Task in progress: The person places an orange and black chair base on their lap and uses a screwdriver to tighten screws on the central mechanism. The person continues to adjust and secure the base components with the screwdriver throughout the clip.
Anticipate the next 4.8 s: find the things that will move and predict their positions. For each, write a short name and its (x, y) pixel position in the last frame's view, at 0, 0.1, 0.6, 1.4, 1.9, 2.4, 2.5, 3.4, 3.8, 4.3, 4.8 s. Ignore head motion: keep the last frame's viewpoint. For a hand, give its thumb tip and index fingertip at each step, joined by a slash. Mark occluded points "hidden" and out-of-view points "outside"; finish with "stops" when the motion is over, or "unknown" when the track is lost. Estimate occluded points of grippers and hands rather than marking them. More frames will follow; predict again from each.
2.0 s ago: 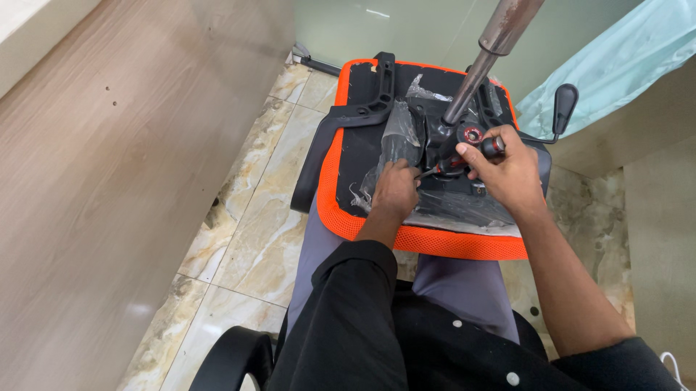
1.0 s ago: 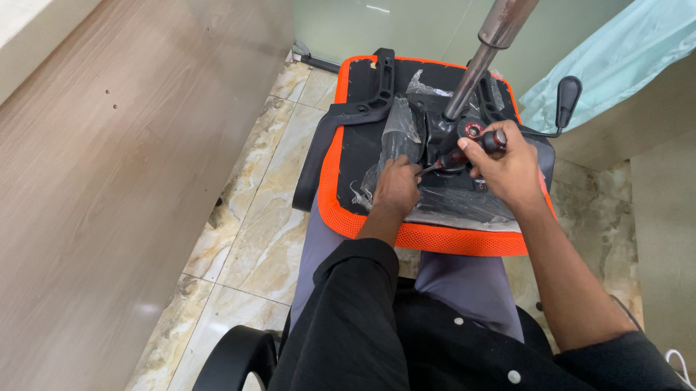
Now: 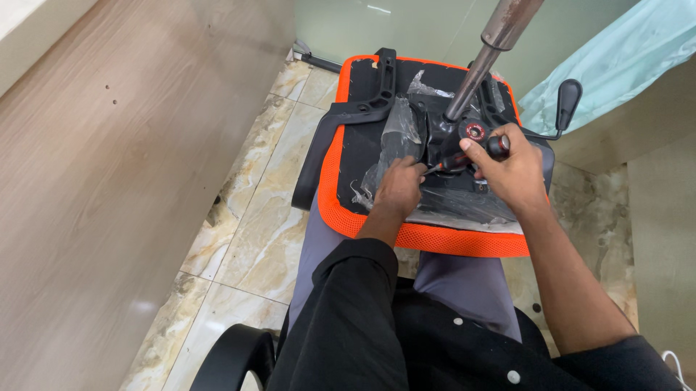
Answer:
right hand: (468, 152)/(484, 143) (466, 154)/(481, 137) (465, 155)/(478, 139) (475, 156)/(480, 132) (467, 158)/(473, 133) (463, 160)/(471, 136) (462, 158)/(475, 140) (466, 157)/(472, 132) (466, 158)/(470, 134) (466, 155)/(474, 134) (463, 154)/(475, 130)

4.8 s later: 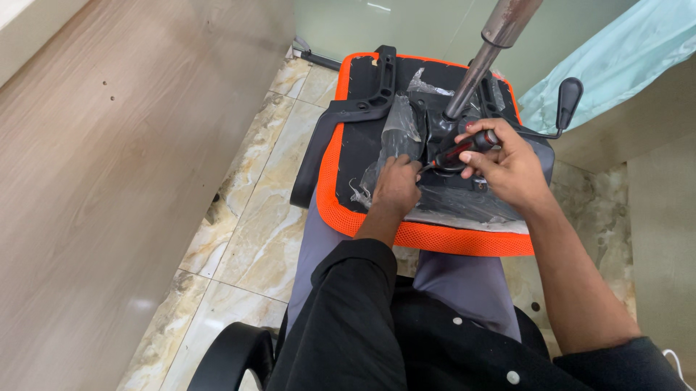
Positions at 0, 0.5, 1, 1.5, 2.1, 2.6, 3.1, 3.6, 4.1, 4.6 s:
black and red screwdriver: (459, 151) (458, 156) (461, 152) (461, 157) (459, 152) (460, 153) (461, 152) (471, 154) (523, 209) (530, 219)
left hand: (417, 178)/(420, 169) (419, 177)/(421, 171) (418, 176)/(420, 170) (411, 185)/(419, 172) (410, 183)/(417, 168) (410, 181)/(417, 167) (408, 187)/(418, 168) (413, 186)/(419, 166) (423, 192)/(414, 158) (428, 182)/(404, 156)
right hand: (462, 153)/(473, 129) (464, 159)/(467, 134) (471, 155)/(474, 120) (472, 161)/(471, 135) (468, 152)/(470, 135) (473, 156)/(470, 129) (472, 152)/(474, 131) (477, 150)/(497, 126) (517, 174)/(520, 186) (511, 190)/(519, 195)

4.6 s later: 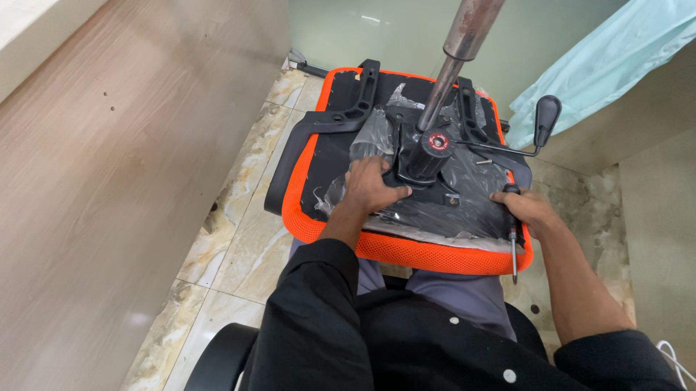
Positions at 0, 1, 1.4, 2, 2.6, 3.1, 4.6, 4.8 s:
black and red screwdriver: (512, 226) (526, 233) (526, 233) (524, 233) (508, 207) (512, 181) (502, 163) (498, 163)
left hand: (405, 193)/(382, 168) (432, 163)/(429, 134) (450, 157)/(426, 136) (451, 152)/(440, 139) (434, 202)/(444, 192) (443, 208)/(443, 203) (441, 204)/(439, 202) (441, 206)/(439, 198)
right hand: (492, 197)/(501, 202) (490, 202)/(503, 203) (491, 202)/(504, 203) (486, 205)/(501, 208) (482, 204)/(501, 206) (490, 161)/(497, 170) (509, 142)/(518, 141) (503, 143)/(521, 131)

